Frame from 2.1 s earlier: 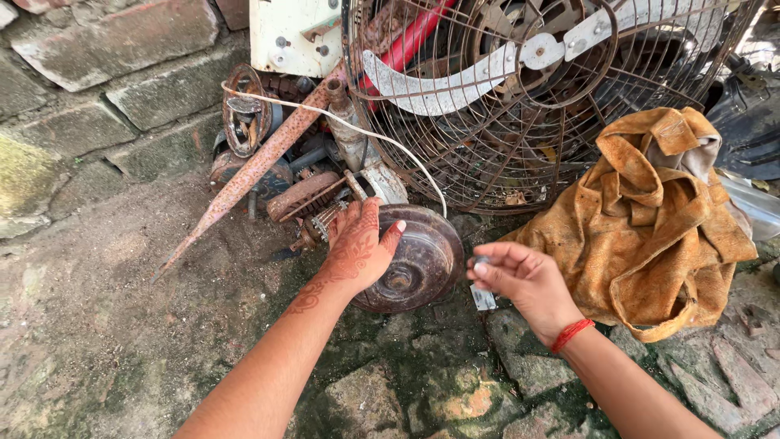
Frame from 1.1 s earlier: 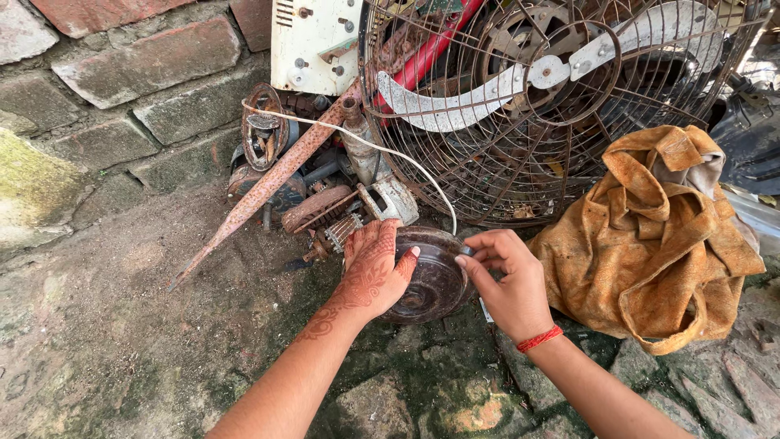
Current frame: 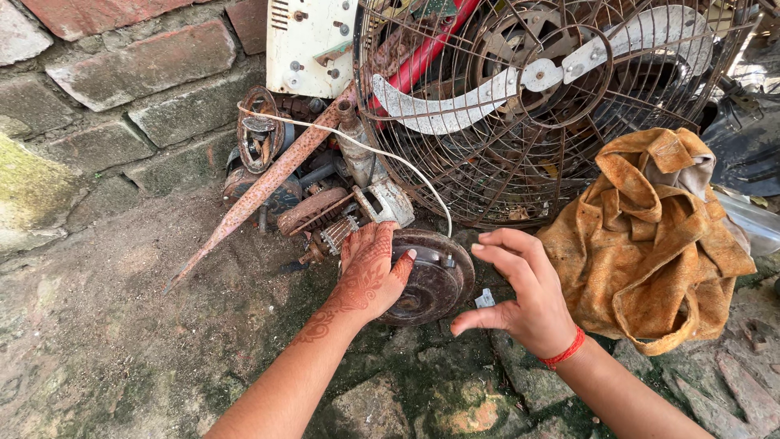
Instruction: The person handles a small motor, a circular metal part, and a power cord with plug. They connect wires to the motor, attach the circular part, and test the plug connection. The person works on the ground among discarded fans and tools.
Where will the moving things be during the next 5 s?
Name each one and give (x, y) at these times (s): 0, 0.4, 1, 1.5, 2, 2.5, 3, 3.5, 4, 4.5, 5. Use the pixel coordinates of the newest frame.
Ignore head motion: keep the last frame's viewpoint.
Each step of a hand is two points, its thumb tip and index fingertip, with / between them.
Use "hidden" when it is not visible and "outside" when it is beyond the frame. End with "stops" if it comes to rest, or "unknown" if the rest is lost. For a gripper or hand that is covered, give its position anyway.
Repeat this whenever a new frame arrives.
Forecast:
small cylindrical metal piece: (447, 261) (447, 261) (449, 264) (457, 273) (479, 276) (483, 271) (479, 279) (453, 258) (450, 256) (445, 262) (449, 264)
right hand: (455, 330)/(480, 247) (466, 283)/(476, 260) (466, 265)/(447, 258) (464, 277)/(463, 269) (485, 282)/(475, 278) (490, 275)/(477, 271) (484, 280)/(468, 281) (461, 265)/(460, 263) (460, 262)/(460, 258) (454, 264)/(449, 255) (458, 268)/(452, 257)

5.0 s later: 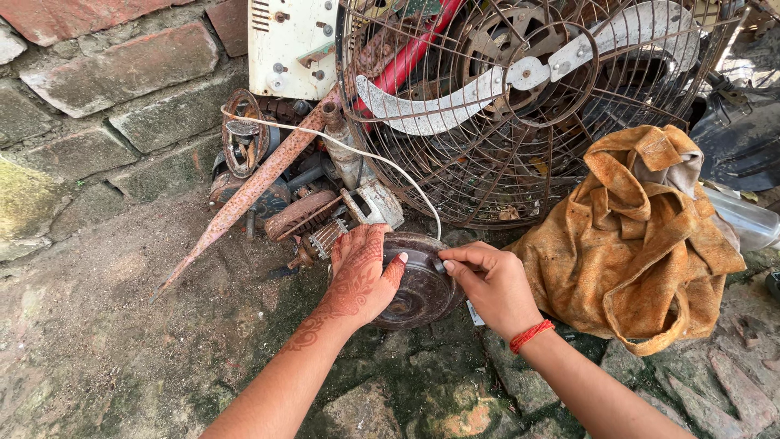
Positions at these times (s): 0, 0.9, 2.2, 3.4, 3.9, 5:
round dark brown fan motor: (413, 280) (409, 281) (409, 282) (402, 283) (405, 282) (432, 283)
small cylindrical metal piece: (440, 266) (430, 259) (434, 261) (433, 257) (435, 255) (485, 290)
left hand: (401, 258)/(386, 226) (402, 259)/(387, 228) (401, 260)/(387, 228) (396, 250)/(386, 225) (397, 249)/(387, 227) (394, 232)/(380, 228)
right hand: (449, 269)/(443, 258) (438, 260)/(436, 251) (441, 261)/(438, 253) (436, 266)/(429, 253) (440, 261)/(433, 253) (465, 262)/(458, 252)

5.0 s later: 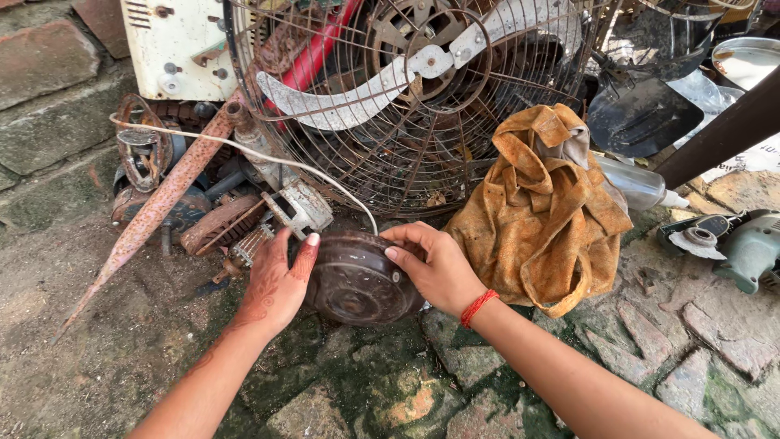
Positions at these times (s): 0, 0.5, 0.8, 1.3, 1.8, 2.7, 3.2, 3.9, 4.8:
round dark brown fan motor: (361, 278) (364, 288) (336, 322) (327, 318) (324, 313) (318, 312) (319, 312) (321, 307) (320, 298)
left hand: (316, 232)/(304, 230) (372, 232)/(320, 236) (337, 247)/(318, 249) (333, 245)/(317, 234) (332, 246)/(319, 233) (324, 242)/(313, 228) (328, 243)/(316, 232) (329, 239)/(314, 226) (320, 230)/(314, 227)
right hand: (390, 254)/(383, 244) (382, 268)/(380, 256) (341, 292)/(333, 283) (365, 290)/(378, 272) (383, 306)/(394, 324) (379, 305)/(395, 315) (379, 300)/(395, 320) (380, 299)/(402, 317) (372, 294)/(381, 286)

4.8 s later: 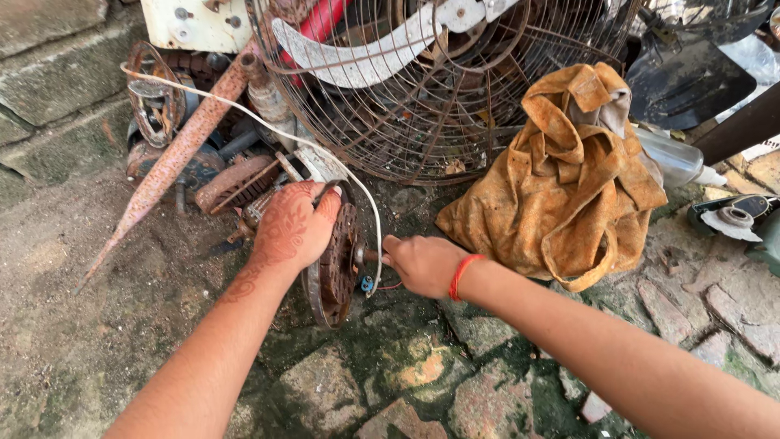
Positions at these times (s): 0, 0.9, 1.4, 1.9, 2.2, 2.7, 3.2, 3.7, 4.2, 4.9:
round dark brown fan motor: (334, 262) (340, 251) (339, 248) (343, 246) (340, 248) (336, 241) stops
left hand: (336, 192)/(331, 188) (349, 174)/(338, 173) (340, 171)/(331, 174) (348, 159)/(338, 171) (346, 160)/(327, 165) (334, 168)/(324, 165) (339, 167)/(328, 169) (341, 164)/(329, 170) stops
right hand: (388, 261)/(397, 254) (387, 250)/(396, 258) (390, 244)/(398, 249) (392, 236)/(401, 246) (392, 238)/(401, 247) (381, 242)/(405, 255) (386, 242)/(404, 256) stops

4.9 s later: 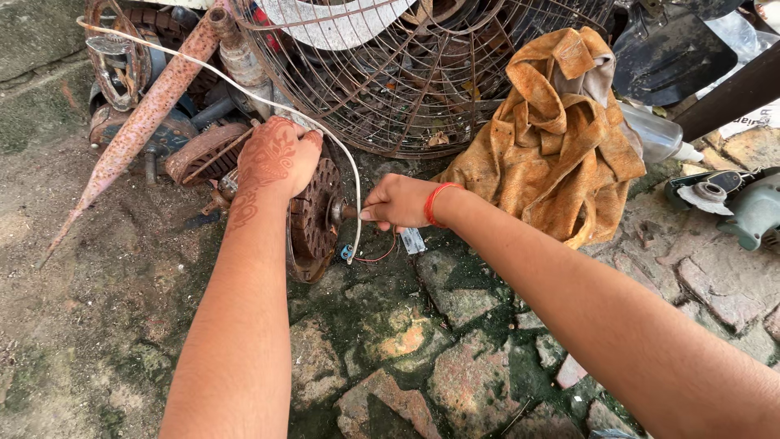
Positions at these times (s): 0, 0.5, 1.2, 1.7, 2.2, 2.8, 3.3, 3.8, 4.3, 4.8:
round dark brown fan motor: (316, 216) (312, 222) (311, 227) (310, 226) (307, 223) (306, 226) (311, 228) (310, 220) (314, 244) (344, 232)
blue connector with red wire: (349, 252) (345, 251) (341, 253) (340, 253) (346, 255) (405, 249) hidden hidden hidden hidden
left hand: (316, 135)/(306, 140) (321, 137)/(305, 135) (317, 149)/(297, 145) (313, 149)/(296, 147) (307, 146)/(291, 143) (305, 143)/(287, 147) (309, 152)/(289, 147) (310, 146)/(288, 144) (320, 158)/(300, 145) (319, 156)/(315, 187)
right hand: (363, 216)/(376, 229) (360, 220)/(378, 234) (356, 229)/(365, 230) (377, 209)/(369, 221) (408, 250)/(383, 248) (417, 193)/(425, 201) (644, 151)/(658, 153) (529, 151)/(549, 139) (325, 242)/(375, 218) (323, 216)/(369, 201)

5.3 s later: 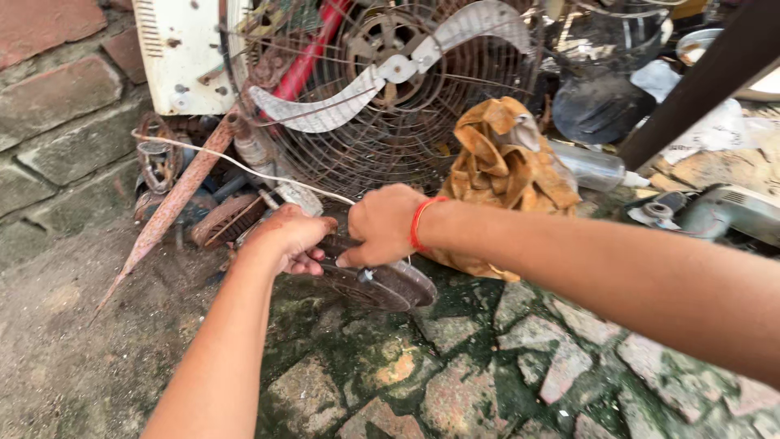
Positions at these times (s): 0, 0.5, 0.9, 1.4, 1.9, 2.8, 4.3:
round dark brown fan motor: (375, 271) (624, 195) (706, 230) (687, 236) (682, 228) (674, 229) (674, 229)
white power cord: (274, 179) (285, 168) (344, 172) (344, 172) (327, 172) (303, 171) (278, 173)
left hand: (337, 224)/(325, 242) (535, 83)/(522, 114) (565, 155)/(550, 163) (518, 170)/(512, 178) (502, 195)/(495, 200) (449, 197)/(444, 201) (275, 260)/(275, 254)
right hand: (341, 264)/(382, 246) (599, 146)/(679, 138) (686, 189)/(734, 201) (708, 171)/(738, 198) (691, 164)/(720, 179) (621, 144)/(642, 132) (315, 217)/(314, 210)

